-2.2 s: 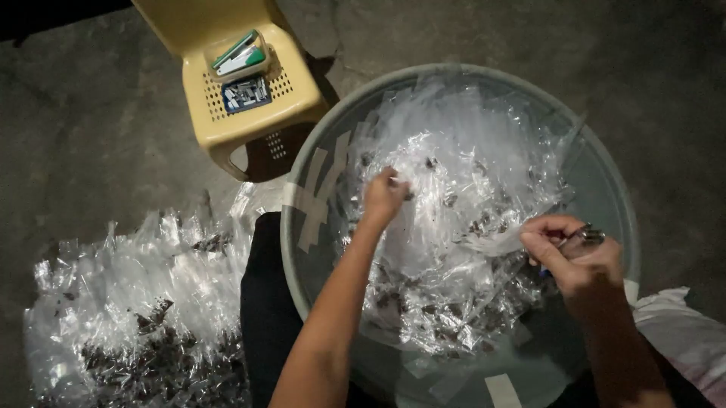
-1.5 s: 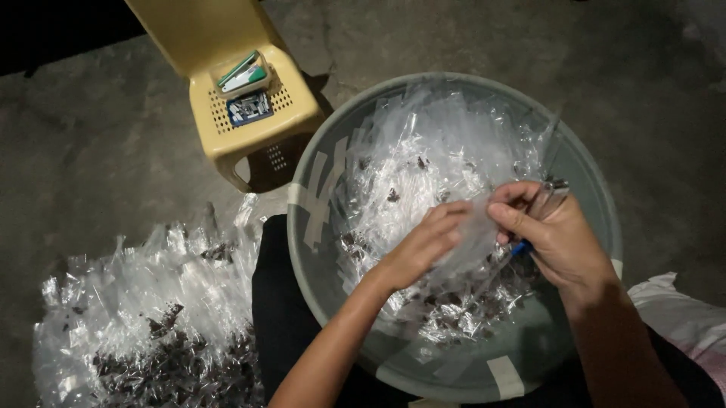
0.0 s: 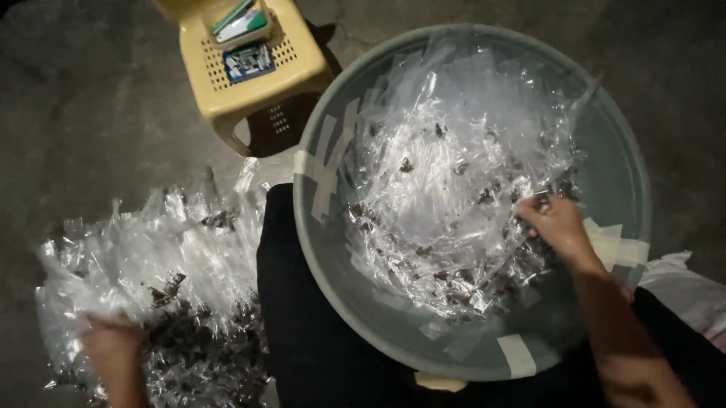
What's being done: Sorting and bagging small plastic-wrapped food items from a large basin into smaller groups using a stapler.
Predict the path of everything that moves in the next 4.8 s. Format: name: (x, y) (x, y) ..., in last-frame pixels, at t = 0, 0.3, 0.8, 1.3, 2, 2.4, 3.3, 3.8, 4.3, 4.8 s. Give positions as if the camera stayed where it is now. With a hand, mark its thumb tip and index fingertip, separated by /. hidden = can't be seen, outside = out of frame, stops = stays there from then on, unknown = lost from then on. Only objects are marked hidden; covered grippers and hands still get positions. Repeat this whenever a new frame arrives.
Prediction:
blue and metal stapler: (542, 204) (504, 219) (613, 211) (614, 202) (604, 182) (590, 193) (689, 211) (661, 199) (596, 200) (593, 205)
bunch of clear plastic food packets: hidden hidden (523, 217) (516, 221) (505, 226) (495, 218) (539, 220) (560, 200) (509, 224) (501, 239)
left hand: (110, 308)/(102, 325) (168, 272)/(141, 263) (435, 187)/(428, 191) (490, 156)/(488, 143) (495, 204)/(491, 173) (470, 190)/(484, 183) (455, 223)/(458, 230) (453, 150)/(449, 156) (513, 203)/(520, 188) (501, 226)/(508, 253)
right hand: (521, 213)/(523, 213) (491, 228)/(495, 225) (568, 217)/(566, 208) (559, 207)/(559, 192) (555, 171)/(561, 161) (559, 171)/(560, 160) (640, 197)/(640, 190) (602, 202)/(607, 189) (547, 202)/(541, 168) (549, 176)/(555, 156)

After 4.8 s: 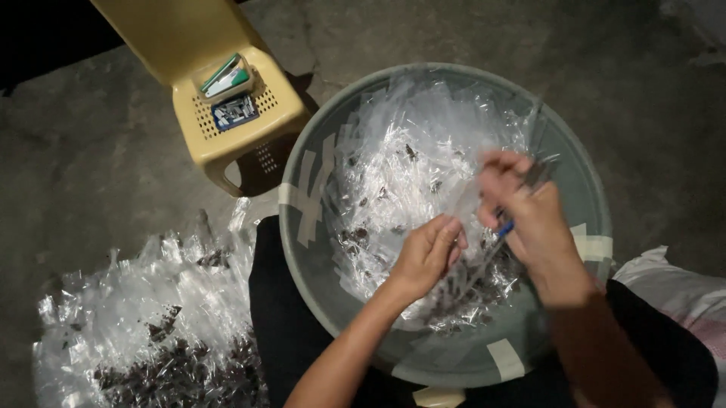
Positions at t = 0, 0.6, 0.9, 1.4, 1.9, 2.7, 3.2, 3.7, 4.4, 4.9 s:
blue and metal stapler: (523, 195) (464, 186) (516, 182) (511, 213) (537, 200) (537, 179) (543, 169) (562, 170) (538, 187) (613, 189)
bunch of clear plastic food packets: (454, 235) (437, 263) (313, 271) (124, 350) hidden hidden hidden hidden hidden hidden
bunch of clear plastic food packets: hidden hidden hidden hidden (486, 199) (466, 211) (472, 214) (471, 209) (480, 228) (524, 186)
left hand: (452, 222)/(463, 247) (448, 240)/(452, 260) (316, 287)/(321, 283) (148, 349)/(121, 359) (436, 195)/(415, 202) (446, 175)/(442, 169) (430, 189)/(442, 188) (402, 179)/(421, 172) (496, 265)/(496, 278) (431, 197)/(417, 189)
right hand: (483, 174)/(488, 158) (453, 151)/(452, 195) (506, 150)/(498, 159) (493, 196)/(491, 207) (525, 179)/(527, 178) (496, 176)/(498, 163) (510, 170)/(517, 157) (525, 162)/(535, 151) (503, 195)/(499, 183) (564, 195)/(570, 190)

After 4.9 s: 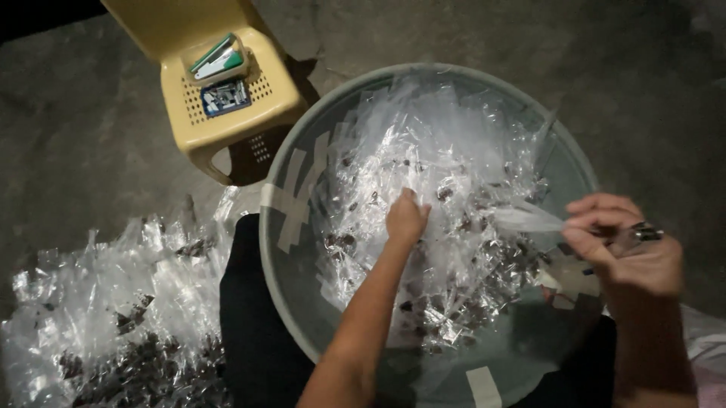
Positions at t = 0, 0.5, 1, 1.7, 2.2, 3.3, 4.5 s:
blue and metal stapler: (627, 240) (527, 244) (511, 240) (471, 228) (515, 236) (513, 211) (537, 216)
bunch of clear plastic food packets: (525, 221) (453, 259) (440, 271) (423, 298) (57, 340) hidden hidden
left hand: (426, 208)/(412, 198) (448, 224)/(451, 215) (442, 257)/(454, 285) (427, 305)/(420, 321) (66, 346)/(44, 365) (403, 177)/(403, 179) (429, 247)/(437, 239)
right hand: (569, 237)/(577, 233) (491, 242)/(504, 265) (459, 231)/(469, 216) (461, 187)/(453, 231) (494, 233)/(493, 231) (483, 202)/(488, 193) (498, 204)/(503, 193)

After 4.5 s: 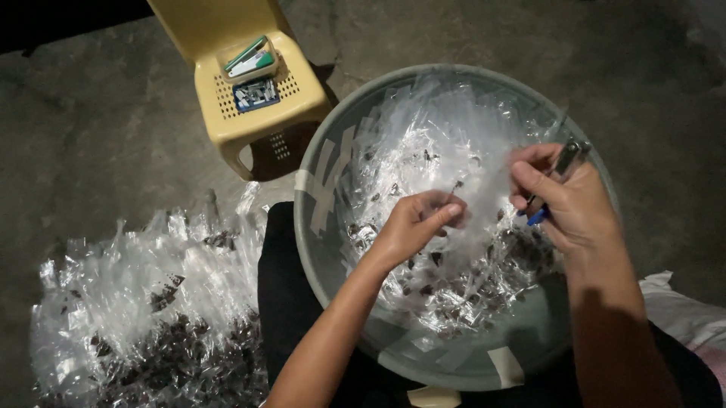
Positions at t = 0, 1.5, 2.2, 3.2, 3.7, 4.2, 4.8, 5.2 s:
blue and metal stapler: (556, 179) (512, 184) (481, 194) (464, 233) (476, 219) (535, 195) (533, 205) (533, 205)
bunch of clear plastic food packets: (480, 207) (452, 227) (441, 243) (112, 320) hidden hidden hidden hidden
bunch of clear plastic food packets: hidden hidden hidden hidden (446, 220) (482, 218) (466, 235) (472, 233)
left hand: (458, 212)/(463, 208) (462, 213)/(464, 231) (450, 225)/(449, 244) (132, 336)/(110, 330) (423, 200)/(402, 202) (445, 159)/(449, 158) (463, 193)/(475, 218) (483, 229)/(489, 243)
right hand: (520, 171)/(525, 161) (464, 185)/(475, 179) (484, 151)/(462, 188) (462, 237)/(451, 227) (480, 233)/(467, 219) (504, 195)/(504, 187) (496, 200)/(494, 188) (496, 202)/(491, 187)

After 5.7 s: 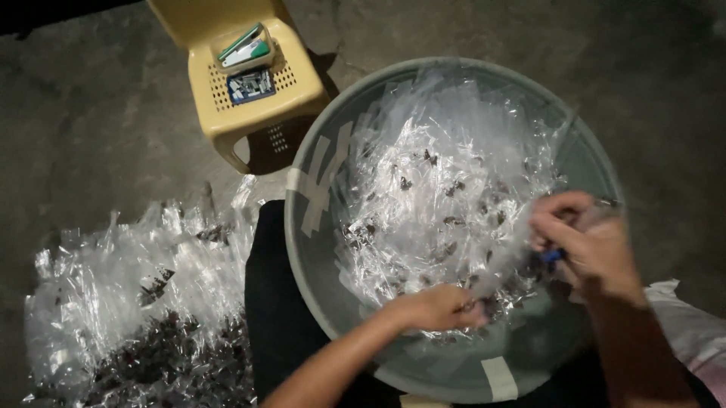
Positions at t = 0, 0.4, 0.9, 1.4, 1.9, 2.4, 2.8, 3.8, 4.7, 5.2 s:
blue and metal stapler: (579, 228) (614, 227) (548, 229) (598, 198) (646, 181) (587, 216) (524, 226) (528, 235) (634, 244) (617, 223)
bunch of clear plastic food packets: (504, 263) (522, 226) (480, 242) (505, 218) (524, 206) (489, 236) (457, 256) (461, 256) (516, 212) (522, 228)
left hand: (474, 322)/(465, 325) (391, 198)/(364, 184) (445, 182)/(450, 176) (436, 245)/(451, 224) (424, 250)/(441, 234) (415, 191)/(434, 211) (452, 233)/(465, 238) (453, 234)/(467, 233) (400, 189)/(393, 171) (390, 187)/(372, 165)
right hand: (539, 224)/(545, 214) (563, 232)/(568, 225) (514, 232)/(504, 213) (565, 187)/(549, 153) (606, 170)/(613, 160) (527, 232)/(532, 220) (485, 218)/(479, 200) (497, 240)/(475, 209) (566, 233)/(578, 224) (558, 221)/(568, 212)

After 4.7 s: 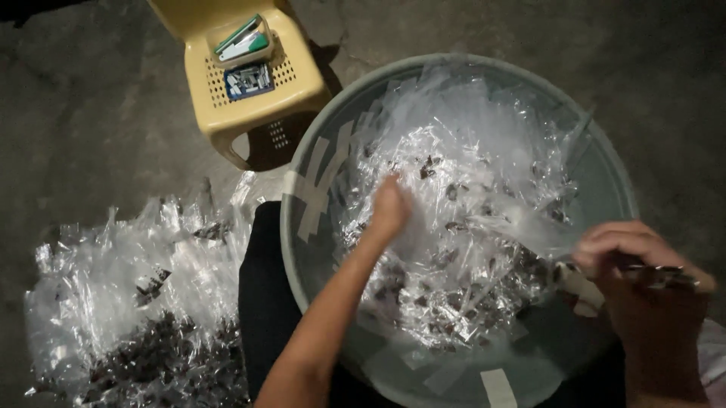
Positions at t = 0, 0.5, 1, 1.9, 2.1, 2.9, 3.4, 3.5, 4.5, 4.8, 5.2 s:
blue and metal stapler: (656, 278) (636, 251) (592, 246) (584, 266) (575, 263) (523, 248) (509, 231) (513, 230) (500, 275) hidden hidden
bunch of clear plastic food packets: (526, 233) (531, 250) (495, 246) (487, 297) (486, 291) (449, 278) (464, 314) (466, 323) (70, 298) hidden hidden
left hand: (404, 194)/(397, 175) (393, 191)/(376, 168) (426, 194)/(427, 186) (467, 294)/(504, 265) (493, 316)/(502, 248) (454, 253)/(452, 270) (487, 297)/(484, 312) (489, 301)/(486, 306) (92, 316)/(54, 318) (147, 297)/(116, 290) (414, 202)/(393, 201)
right hand: (580, 259)/(593, 251) (571, 245)/(583, 235) (538, 247)/(544, 233) (528, 264)/(529, 250) (516, 274)/(521, 263) (534, 207)/(476, 207) (513, 184)/(494, 235) (518, 183)/(497, 233) (492, 295)/(492, 298) (485, 284)/(469, 272) (484, 265)/(481, 263)

